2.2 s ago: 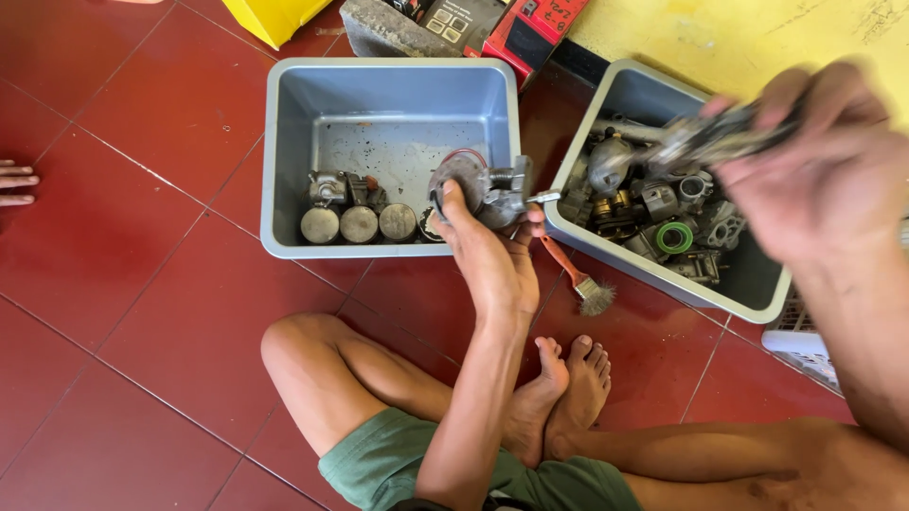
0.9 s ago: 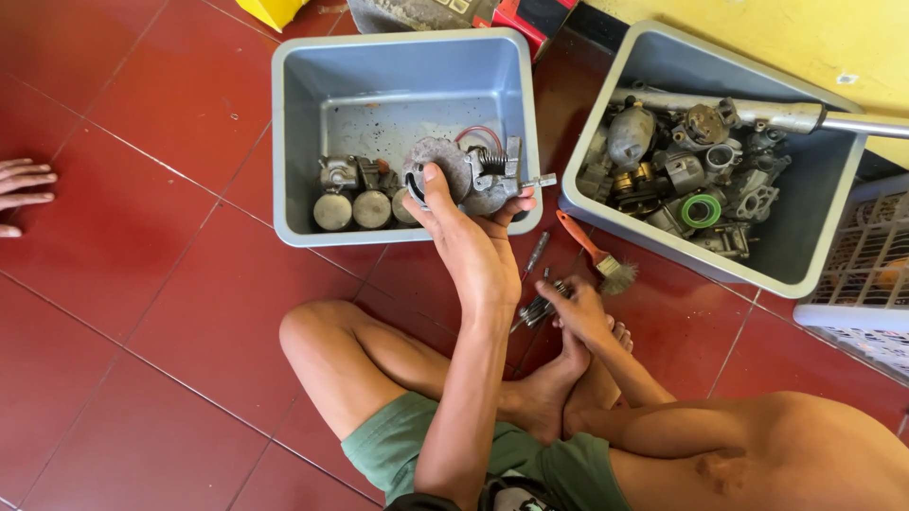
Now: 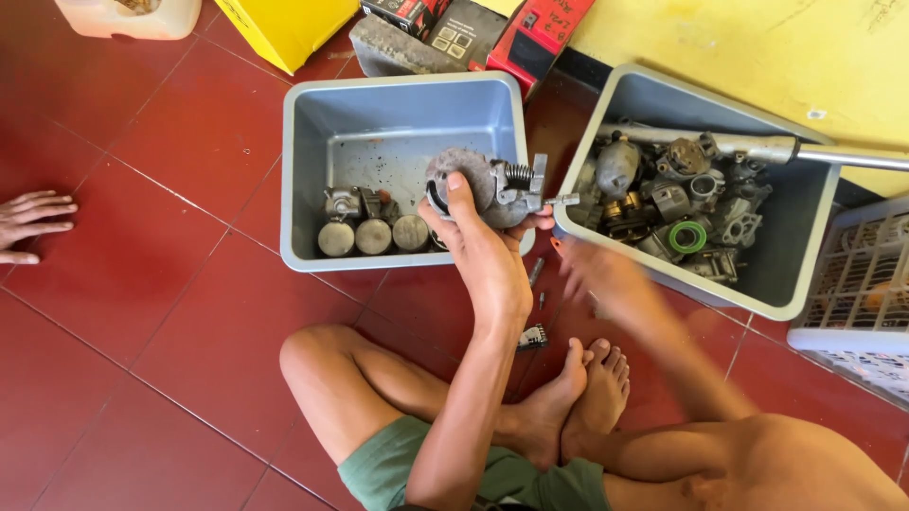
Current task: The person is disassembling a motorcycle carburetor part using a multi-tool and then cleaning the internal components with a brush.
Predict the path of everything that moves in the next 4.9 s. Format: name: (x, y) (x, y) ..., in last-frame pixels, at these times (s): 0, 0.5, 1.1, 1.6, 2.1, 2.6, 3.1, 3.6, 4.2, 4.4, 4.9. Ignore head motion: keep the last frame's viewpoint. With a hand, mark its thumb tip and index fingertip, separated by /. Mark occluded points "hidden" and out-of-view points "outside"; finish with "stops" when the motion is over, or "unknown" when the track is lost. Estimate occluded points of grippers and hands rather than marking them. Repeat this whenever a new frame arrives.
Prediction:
grey metal carburetor cover with pulley and spring: (486, 189) (475, 165) (465, 160) (471, 157) (469, 154) (487, 165) (492, 218) (502, 236) (525, 202) (502, 206) (506, 207)
orange-handled paintbrush: (558, 247) (558, 247) (558, 247) (558, 247) (558, 247) (558, 247) (558, 247) (541, 287) (598, 306) (803, 204) (713, 80)
small metal screw shaft: (564, 200) (549, 188) (569, 206) (571, 206) (581, 216) (542, 297) (535, 312) (538, 304) stops
left hand: (447, 170)/(453, 175) (434, 149)/(434, 147) (425, 155)/(436, 148) (430, 151)/(442, 148) (429, 148)/(440, 144) (441, 149)/(503, 135) (453, 174)/(543, 177) (454, 200)/(550, 153) (480, 166)/(538, 139) (456, 165)/(533, 143) (464, 169)/(538, 142)
right hand: (583, 251)/(564, 271) (572, 190)/(571, 183) (563, 186)/(573, 175) (588, 163)/(570, 149) (580, 193)/(594, 170) (614, 185)/(608, 204) (545, 312)/(547, 304) (580, 291)/(592, 267) (666, 276)/(667, 257) (818, 166)/(792, 151) (664, 68)/(740, 44)

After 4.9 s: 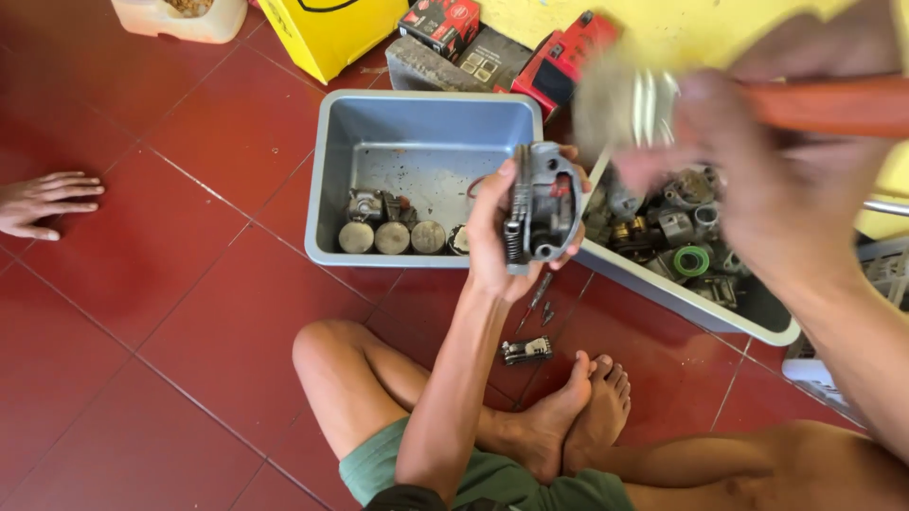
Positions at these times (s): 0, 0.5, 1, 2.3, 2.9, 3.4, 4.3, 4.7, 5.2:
grey metal carburetor cover with pulley and spring: (541, 206) (550, 210) (557, 216) (535, 175) (526, 165) (543, 186) (535, 186) (535, 187) (522, 199)
orange-handled paintbrush: (739, 108) (711, 150) (756, 146) (685, 163) (686, 172) (776, 136) (746, 145) (705, 194) (795, 157)
left hand: (508, 167)/(575, 150) (521, 166)/(581, 180) (531, 169)/(605, 166) (504, 147)/(528, 139) (489, 142)/(526, 122) (517, 152)/(549, 133) (513, 151)/(533, 137) (505, 153)/(534, 131) (472, 159)/(562, 143)
right hand: (701, 85)/(769, 67) (590, 182)/(628, 189) (662, 97)/(663, 122) (577, 223)/(599, 231) (572, 207)/(616, 221) (729, 95)/(772, 92) (647, 163)/(670, 205) (593, 237)/(658, 260) (672, 169)/(698, 212)

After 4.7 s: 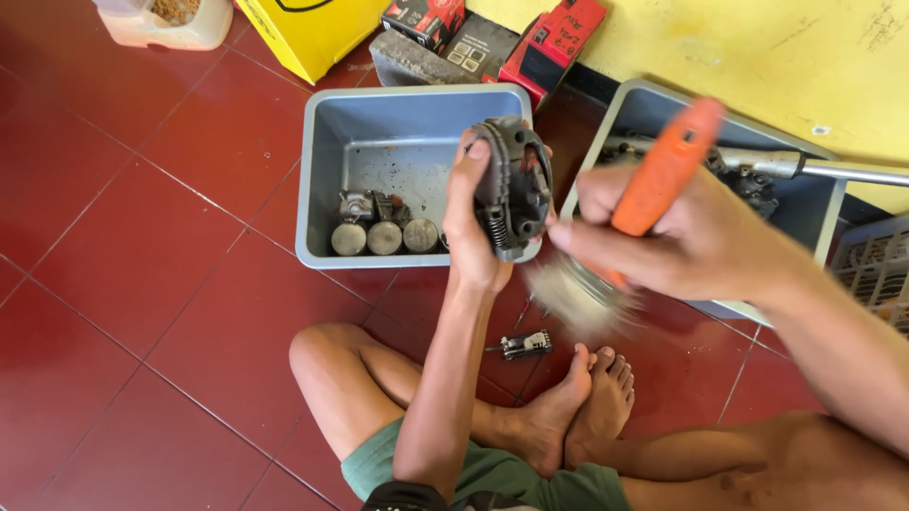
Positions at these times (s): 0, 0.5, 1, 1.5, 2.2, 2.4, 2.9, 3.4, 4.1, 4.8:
grey metal carburetor cover with pulley and spring: (511, 186) (496, 201) (500, 181) (515, 159) (500, 171) (500, 153) (511, 162) (523, 184) (504, 147) (490, 141)
orange-handled paintbrush: (639, 210) (729, 162) (744, 154) (698, 178) (688, 121) (613, 227) (664, 148) (749, 49) (723, 83) (631, 131)
left hand: (477, 153)/(508, 128) (442, 163)/(534, 141) (445, 141)/(529, 119) (463, 130)/(513, 107) (429, 155)/(475, 98) (407, 151)/(480, 86) (439, 155)/(497, 100) (441, 153)/(521, 105) (461, 153)/(467, 97) (446, 164)/(472, 90)
right hand: (566, 238)/(634, 260) (645, 164)/(674, 208) (707, 117)/(681, 177) (597, 185)/(640, 208) (623, 137)/(647, 95) (565, 251)/(566, 238) (626, 177)/(628, 144) (822, 30)/outside (702, 94)/(730, 65) (583, 165)/(585, 141)

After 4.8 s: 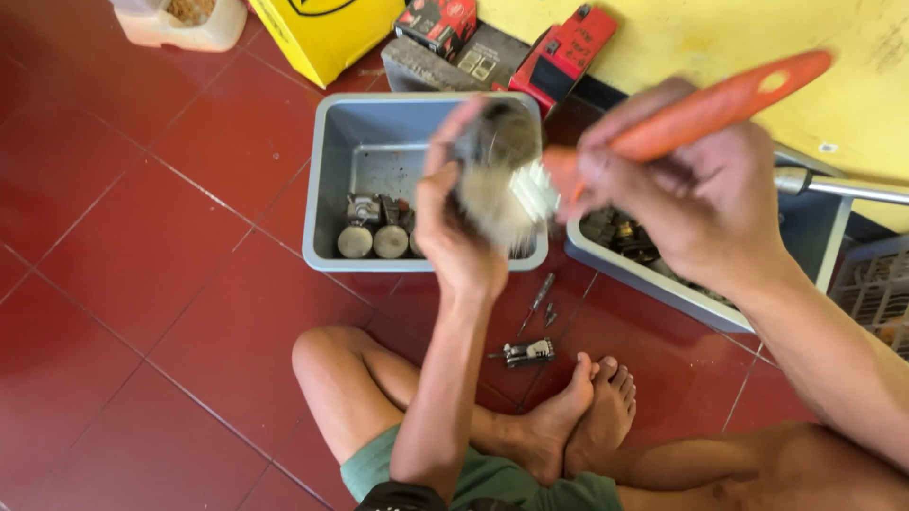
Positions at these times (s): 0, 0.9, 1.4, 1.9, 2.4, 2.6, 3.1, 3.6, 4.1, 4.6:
grey metal carburetor cover with pulley and spring: (500, 149) (522, 167) (505, 189) (496, 194) (485, 195) (495, 198) (492, 193) (504, 200) stops
orange-handled paintbrush: (639, 142) (689, 154) (707, 123) (649, 140) (694, 135) (637, 217) (698, 134) (700, 107) (673, 188) (706, 107)
left hand: (457, 170)/(484, 100) (481, 163)/(510, 103) (468, 159)/(503, 111) (457, 165)/(477, 125) (438, 162)/(453, 120) (447, 162)/(463, 124) (444, 161)/(464, 114) (463, 165)/(477, 127) stops
right hand: (592, 174)/(594, 151) (668, 167)/(671, 134) (716, 121)/(759, 79) (614, 156)/(610, 149) (707, 124)/(699, 108) (600, 250)/(606, 250) (727, 112)/(716, 103) (720, 95)/(719, 71) (626, 209)/(636, 218) (717, 96)/(719, 74)

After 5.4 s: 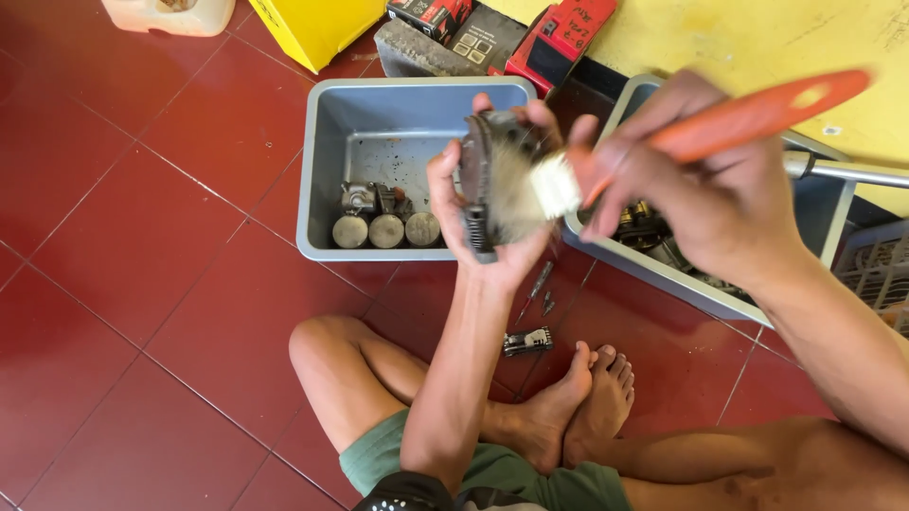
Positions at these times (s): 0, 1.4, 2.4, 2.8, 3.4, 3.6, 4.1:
grey metal carburetor cover with pulley and spring: (497, 173) (538, 215) (512, 187) (531, 212) (517, 194) (514, 191) (532, 211)
orange-handled paintbrush: (668, 146) (700, 107) (716, 66) (692, 90) (642, 183) (640, 177) (717, 98)
left hand: (453, 145)/(477, 101) (402, 233)/(474, 122) (463, 206)/(497, 117) (430, 193)/(512, 128) (423, 191)/(498, 136) (413, 197)/(485, 134) (424, 199)/(492, 128)
right hand: (615, 157)/(626, 150) (665, 108)/(665, 104) (737, 55)/(695, 48) (678, 77)/(658, 81) (592, 210)/(583, 198) (597, 196)/(586, 191) (707, 81)/(704, 80)

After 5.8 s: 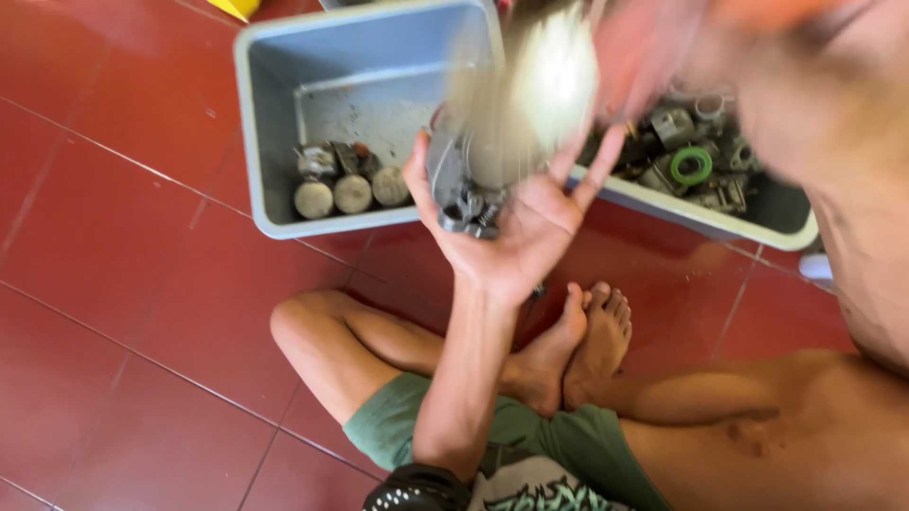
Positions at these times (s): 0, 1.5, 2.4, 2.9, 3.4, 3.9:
grey metal carburetor cover with pulley and spring: (476, 170) (476, 173) (479, 179) (489, 180) (497, 191) (509, 206)
orange-handled paintbrush: (639, 43) (703, 72) (605, 115) (606, 123) (665, 79) (663, 68)
left hand: (427, 132)/(513, 69) (421, 158)/(495, 100) (449, 180)/(498, 174) (483, 185)/(513, 154) (494, 195)/(504, 169) (510, 206)/(513, 176)
right hand: (647, 130)/(622, 97) (712, 9)/outside (560, 156)/(578, 124) (571, 152)/(580, 139) (655, 59)/(666, 34) (644, 58)/(652, 43)

